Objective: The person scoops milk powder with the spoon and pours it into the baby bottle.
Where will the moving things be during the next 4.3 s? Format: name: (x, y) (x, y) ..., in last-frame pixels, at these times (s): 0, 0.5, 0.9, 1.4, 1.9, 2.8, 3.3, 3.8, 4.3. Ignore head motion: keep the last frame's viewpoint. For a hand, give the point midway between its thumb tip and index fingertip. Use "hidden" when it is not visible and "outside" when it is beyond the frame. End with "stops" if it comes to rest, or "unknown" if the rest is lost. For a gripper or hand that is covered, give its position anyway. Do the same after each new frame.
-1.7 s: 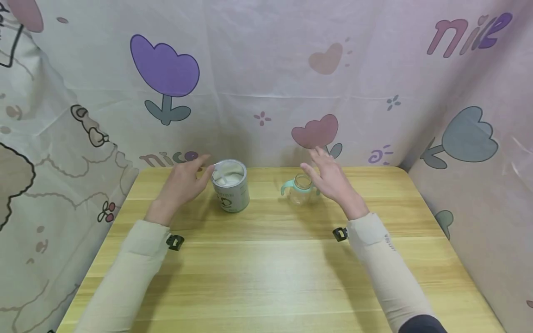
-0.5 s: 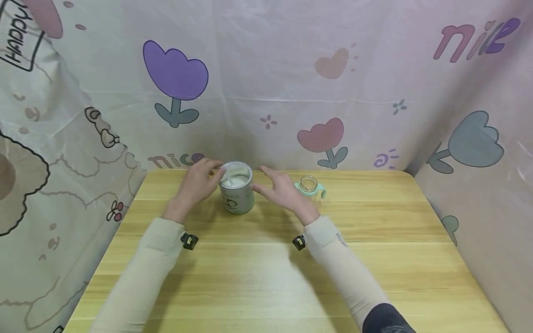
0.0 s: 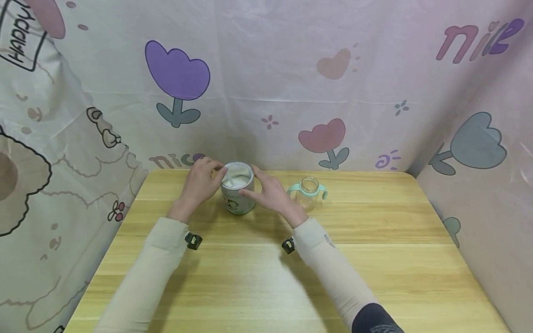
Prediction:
left hand: (218, 169) (216, 170) (215, 168) (208, 165) (206, 164) (208, 165) (207, 165) (209, 164) (212, 161)

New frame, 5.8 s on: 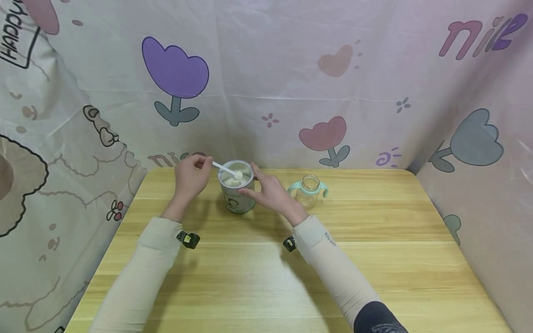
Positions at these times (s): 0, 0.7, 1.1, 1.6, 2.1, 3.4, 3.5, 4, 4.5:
white plastic measuring spoon: (227, 169) (229, 163) (237, 161) (245, 158) (258, 157) (294, 168) (296, 169) (301, 173) (301, 175)
left hand: (203, 160) (204, 155) (212, 153) (220, 149) (235, 150) (274, 160) (276, 161) (282, 163) (286, 165)

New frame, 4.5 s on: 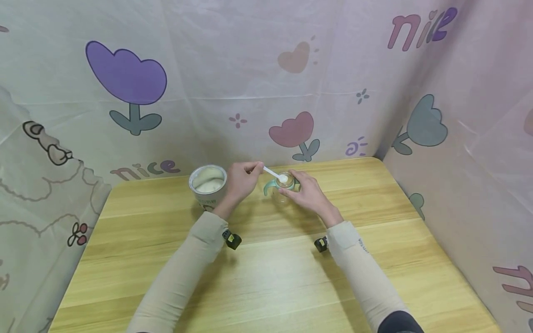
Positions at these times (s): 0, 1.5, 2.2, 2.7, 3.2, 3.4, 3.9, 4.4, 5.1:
white plastic measuring spoon: (274, 173) (274, 174) (274, 175) (276, 175) (275, 176) (273, 174) (274, 175) (275, 173) (258, 161)
left hand: (258, 164) (256, 170) (257, 173) (257, 176) (256, 175) (256, 173) (253, 169) (252, 166) (234, 155)

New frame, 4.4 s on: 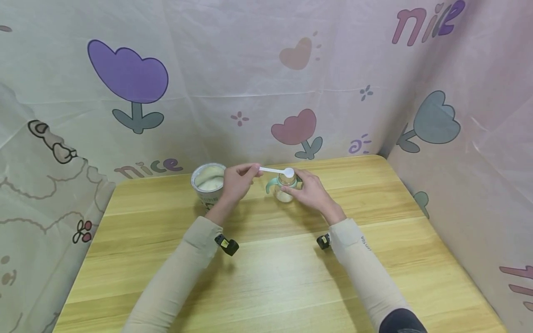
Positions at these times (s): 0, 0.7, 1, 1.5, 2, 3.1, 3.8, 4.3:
white plastic measuring spoon: (277, 171) (259, 159) (243, 158) (218, 162) (203, 167) (197, 174) (203, 176) (205, 179)
left hand: (253, 164) (235, 153) (218, 153) (191, 159) (175, 165) (174, 173) (184, 175) (187, 176)
right hand: (281, 179) (271, 172) (261, 170) (239, 171) (222, 175) (211, 178) stops

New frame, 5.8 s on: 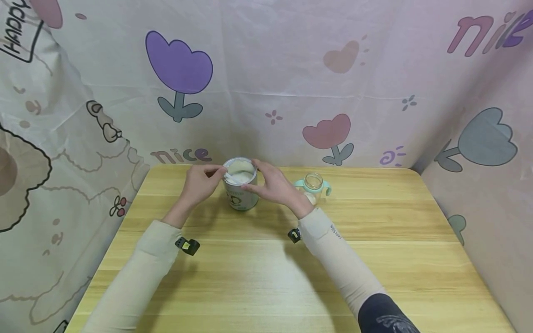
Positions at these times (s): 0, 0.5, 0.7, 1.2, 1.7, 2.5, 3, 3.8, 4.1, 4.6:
left hand: (218, 169) (215, 168) (212, 167) (210, 165) (220, 169) (225, 175) (220, 169) (209, 164) (206, 164) (202, 164)

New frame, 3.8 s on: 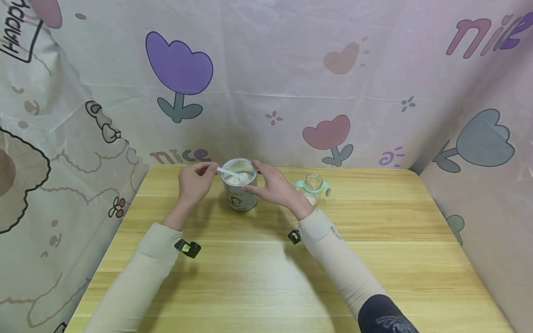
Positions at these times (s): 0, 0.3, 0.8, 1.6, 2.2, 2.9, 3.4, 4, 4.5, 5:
white plastic measuring spoon: (229, 172) (230, 171) (228, 170) (233, 165) (251, 162) (269, 162) (285, 165) (298, 168) (303, 172) (303, 174)
left hand: (209, 164) (206, 165) (202, 165) (208, 159) (227, 155) (246, 154) (264, 156) (278, 159) (284, 163) (285, 166)
right hand: (240, 174) (240, 174) (240, 174) (251, 169) (276, 166) (299, 168) (306, 172) (307, 179) stops

